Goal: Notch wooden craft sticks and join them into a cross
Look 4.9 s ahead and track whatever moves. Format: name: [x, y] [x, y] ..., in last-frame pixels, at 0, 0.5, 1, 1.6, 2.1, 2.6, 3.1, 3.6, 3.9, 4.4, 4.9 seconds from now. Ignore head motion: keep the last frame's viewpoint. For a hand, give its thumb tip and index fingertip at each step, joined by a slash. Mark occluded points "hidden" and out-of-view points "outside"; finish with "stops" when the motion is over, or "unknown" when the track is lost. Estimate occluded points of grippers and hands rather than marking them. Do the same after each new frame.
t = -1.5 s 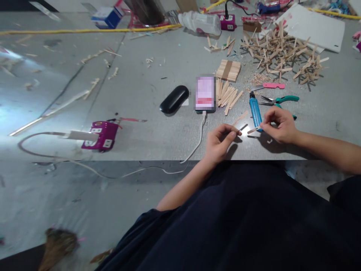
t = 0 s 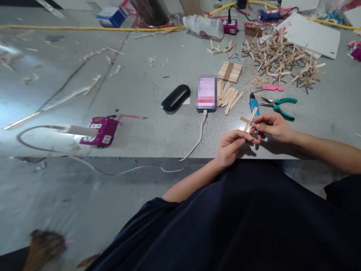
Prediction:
notched wooden craft stick: [250, 120] [249, 122] [249, 125] [248, 128] [234, 132] [220, 127] stops
notched wooden craft stick: [250, 123] [249, 122] [247, 128] [246, 130] [239, 129] [223, 127] stops
left hand: [247, 137]/[250, 141] [239, 135]/[238, 135] [252, 136]/[245, 126] [249, 136]/[242, 125] [228, 128]/[227, 121] [210, 120]/[211, 113] [209, 121]/[205, 106] [212, 122]/[211, 109] [208, 117]/[209, 109] [206, 119]/[208, 110] [201, 117]/[201, 106]
right hand: [253, 127]/[251, 126] [253, 125]/[252, 125] [252, 130]/[251, 129] [250, 132]/[250, 133] [250, 131]/[248, 129] [252, 125]/[249, 125] [253, 127]/[248, 129] [256, 122]/[251, 125] [257, 120]/[252, 123] stops

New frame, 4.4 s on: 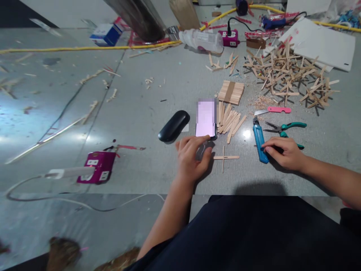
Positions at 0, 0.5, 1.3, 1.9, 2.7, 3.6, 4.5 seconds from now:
left hand: [209, 148]/[211, 139] [203, 145]/[203, 135] unknown

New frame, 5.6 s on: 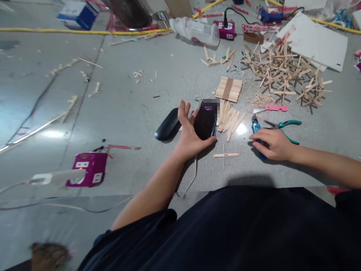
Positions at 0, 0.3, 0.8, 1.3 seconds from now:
right hand: [252, 142]/[247, 140] [217, 120]/[211, 98] [213, 118]/[206, 94] [212, 118]/[205, 95]

